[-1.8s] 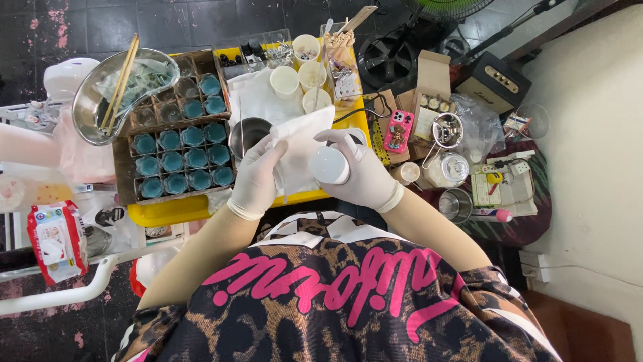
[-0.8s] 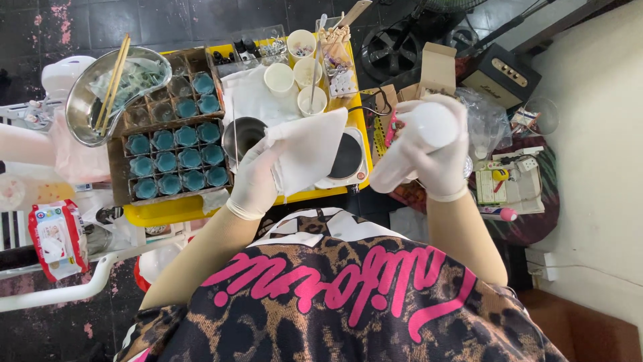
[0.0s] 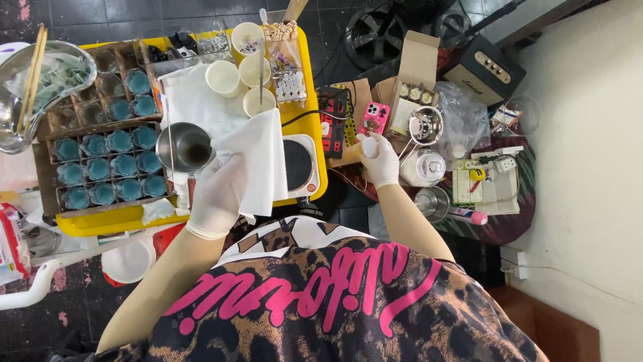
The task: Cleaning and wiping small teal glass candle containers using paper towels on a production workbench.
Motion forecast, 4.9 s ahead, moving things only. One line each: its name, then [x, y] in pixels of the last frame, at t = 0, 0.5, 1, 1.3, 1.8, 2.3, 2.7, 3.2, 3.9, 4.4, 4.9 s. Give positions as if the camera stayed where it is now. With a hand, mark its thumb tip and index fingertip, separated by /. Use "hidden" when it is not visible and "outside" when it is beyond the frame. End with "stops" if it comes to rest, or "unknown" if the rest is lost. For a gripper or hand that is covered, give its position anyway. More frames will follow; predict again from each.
white plastic bottle: [366, 149] [350, 139] [348, 115] [350, 110] [333, 113] stops
white paper towel: [255, 161] [251, 164] [242, 164] [224, 170] [239, 157] [249, 168] [256, 173] [316, 182] [324, 150] [222, 161] [269, 147]
nearly clear glass candle container: hidden hidden hidden hidden hidden hidden hidden hidden [273, 151] [258, 160] [237, 173]
left hand: [236, 158]/[246, 142] [228, 164]/[239, 149] [222, 165]/[236, 152] [199, 167]/[211, 156] [214, 157]/[221, 145] [227, 154]/[240, 149] [206, 140]/[214, 122] [202, 98]/[190, 88] [273, 168]/[267, 142] [239, 183]/[254, 168] [227, 198]/[213, 157]
right hand: [359, 156]/[372, 135] [348, 150]/[362, 126] [347, 153]/[356, 130] [344, 150]/[343, 134] [355, 143]/[355, 129] [276, 160]/[286, 126] [270, 168]/[271, 149] [329, 176]/[334, 160] [341, 157]/[348, 140] [232, 213]/[220, 172] [290, 143]/[284, 155]

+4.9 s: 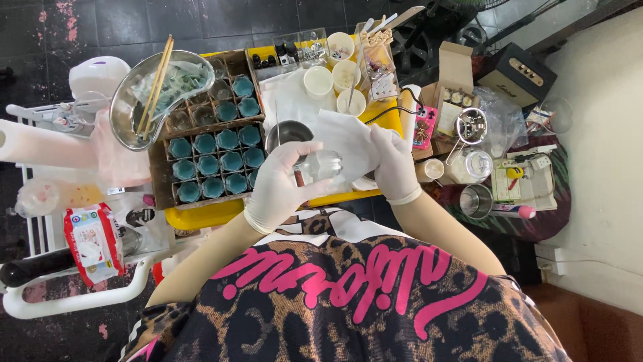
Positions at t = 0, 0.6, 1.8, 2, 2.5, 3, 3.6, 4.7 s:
white paper towel: [347, 143] [328, 164] [331, 142] [318, 153] [324, 139] [285, 151] [348, 127] [340, 128]
nearly clear glass candle container: [323, 166] [321, 177] [315, 160] [304, 169] [299, 164] [287, 167] [323, 168] [323, 168]
small metal pot with wooden handle: [289, 141] [289, 141] [289, 141] [289, 141] [289, 141] [289, 141] [289, 141] [274, 147]
left hand: [332, 184]/[320, 149] [328, 185]/[335, 166] [321, 181]/[309, 150] [318, 176]/[304, 152] [295, 171]/[291, 151] [286, 180]/[291, 162] [308, 217]/[309, 207] [272, 211]/[269, 208]
right hand: [369, 138]/[359, 150] [349, 135]/[326, 160] [360, 142]/[337, 131] [340, 155]/[317, 146] [351, 151]/[340, 146] [293, 183]/[286, 155] [365, 139]/[362, 116] [356, 136]/[351, 115]

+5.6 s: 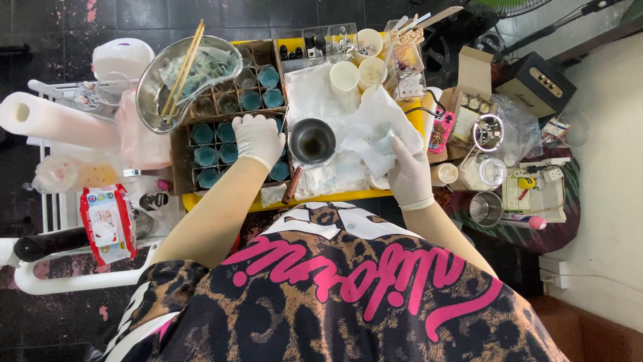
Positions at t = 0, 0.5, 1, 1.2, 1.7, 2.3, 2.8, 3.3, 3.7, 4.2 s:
white paper towel: [380, 131] [384, 132] [389, 135] [390, 137] [419, 140] [405, 142] [374, 149] [323, 147] [331, 159] [381, 198]
nearly clear glass candle container: [348, 166] [348, 166] [348, 166] [348, 166] hidden hidden [353, 147] [310, 152] [254, 72] hidden
thin metal stirring rod: hidden hidden [300, 128] [319, 135] hidden hidden hidden hidden hidden [345, 159]
left hand: [283, 136]/[269, 133] [282, 134]/[271, 134] [299, 135]/[292, 136] [319, 140]/[312, 145] [341, 156]/[335, 153] [347, 138]/[341, 131] [362, 165]/[364, 125] [331, 165]/[317, 125] [269, 83]/[247, 52] [276, 66]/[258, 38]
right hand: [395, 140]/[391, 120] [400, 143]/[395, 126] [404, 145]/[398, 128] [405, 147]/[401, 128] [434, 150]/[434, 128] [424, 151]/[418, 132] [378, 139]/[367, 131] [337, 172]/[326, 144] [349, 169]/[342, 155] [404, 188]/[394, 180]

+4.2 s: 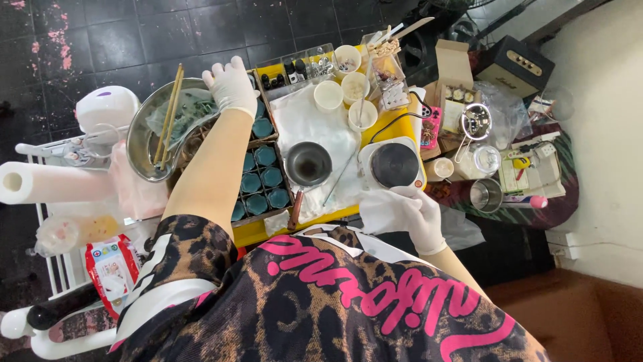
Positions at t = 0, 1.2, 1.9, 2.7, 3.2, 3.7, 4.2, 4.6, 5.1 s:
white paper towel: [384, 211] [411, 228] [404, 223] [403, 223] [424, 212] [375, 214] [360, 214] [359, 148] [332, 174]
teal glass candle container: hidden hidden hidden [245, 92] [301, 128] [355, 179] [336, 173] [343, 177] [331, 174]
left hand: [259, 92]/[236, 68] [255, 112]/[234, 101] [259, 108]/[233, 103] [256, 105]/[225, 95] [305, 146]/[290, 123] [362, 202]/[354, 164] [352, 197]/[340, 164] [356, 198]/[341, 168] [325, 184]/[329, 166]
right hand: [405, 198]/[394, 192] [406, 200]/[421, 195] [405, 198]/[418, 196] [408, 199]/[420, 198] [429, 184]/[437, 187] [384, 186]/[351, 162] [377, 184]/[339, 173] [370, 165]/[359, 144] [347, 212]/[339, 196]

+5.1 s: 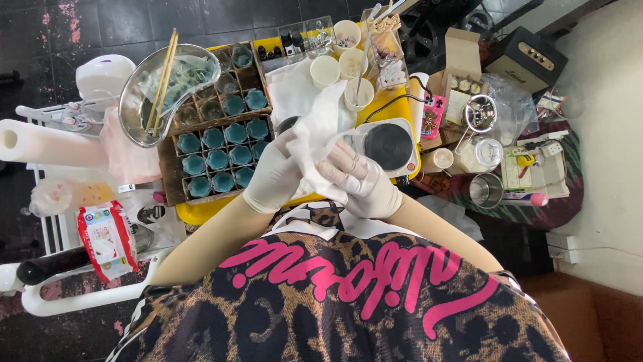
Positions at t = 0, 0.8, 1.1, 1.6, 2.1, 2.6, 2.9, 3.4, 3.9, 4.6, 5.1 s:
white paper towel: [320, 139] [338, 125] [321, 109] [338, 142] [339, 162] [337, 137] [346, 143] [352, 122] [325, 127] [334, 128] [338, 149]
teal glass candle container: [320, 141] [299, 134] [330, 148] [337, 156] [328, 146] [348, 161] [347, 160] [304, 136] [310, 138] [317, 142] [316, 150]
left hand: [312, 148]/[318, 132] [283, 144]/[303, 116] [337, 162]/[322, 132] [343, 174]/[331, 143] [335, 159]/[320, 129] [351, 180]/[344, 146] [353, 177]/[338, 150] [314, 153]/[298, 128] [322, 157]/[327, 138] [322, 160]/[312, 132] [317, 166]/[312, 142]
right hand: [333, 181]/[323, 160] [369, 133]/[343, 111] [384, 130]/[333, 113] [381, 138]/[329, 138] [370, 149]/[342, 140] [377, 122]/[326, 126] [380, 125]/[330, 139] [378, 124]/[357, 114] [339, 171]/[331, 141] [362, 149]/[350, 123] [349, 174]/[337, 157]

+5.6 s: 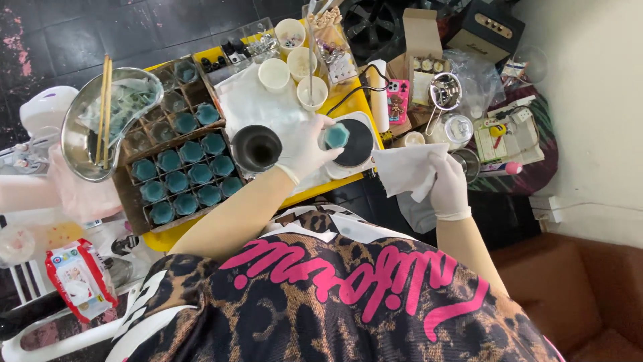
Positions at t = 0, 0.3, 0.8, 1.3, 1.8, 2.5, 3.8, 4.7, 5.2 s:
white paper towel: [407, 169] [415, 177] [402, 178] [373, 177] [376, 182] [369, 175] [289, 146] [280, 138] [277, 151]
teal glass candle container: [336, 136] [359, 127] stops
teal glass candle container: [207, 114] [207, 114] [207, 114] [207, 114] [208, 110] [209, 103] [268, 148] [290, 169] hidden
left hand: [339, 151]/[331, 125] [361, 142]/[356, 117] [332, 129]/[314, 100] [211, 118]/[189, 115] [228, 118]/[200, 114] [211, 113]/[191, 112] [253, 148]/[262, 141] [287, 189]/[241, 119] [293, 182]/[242, 118]
right hand: [433, 156]/[418, 154] [444, 162]/[431, 160] [423, 160]/[412, 162] [392, 159]/[383, 163] [394, 163]/[385, 168] [390, 156]/[379, 158] [300, 177]/[288, 147] [299, 175]/[278, 143] [301, 192]/[276, 167]

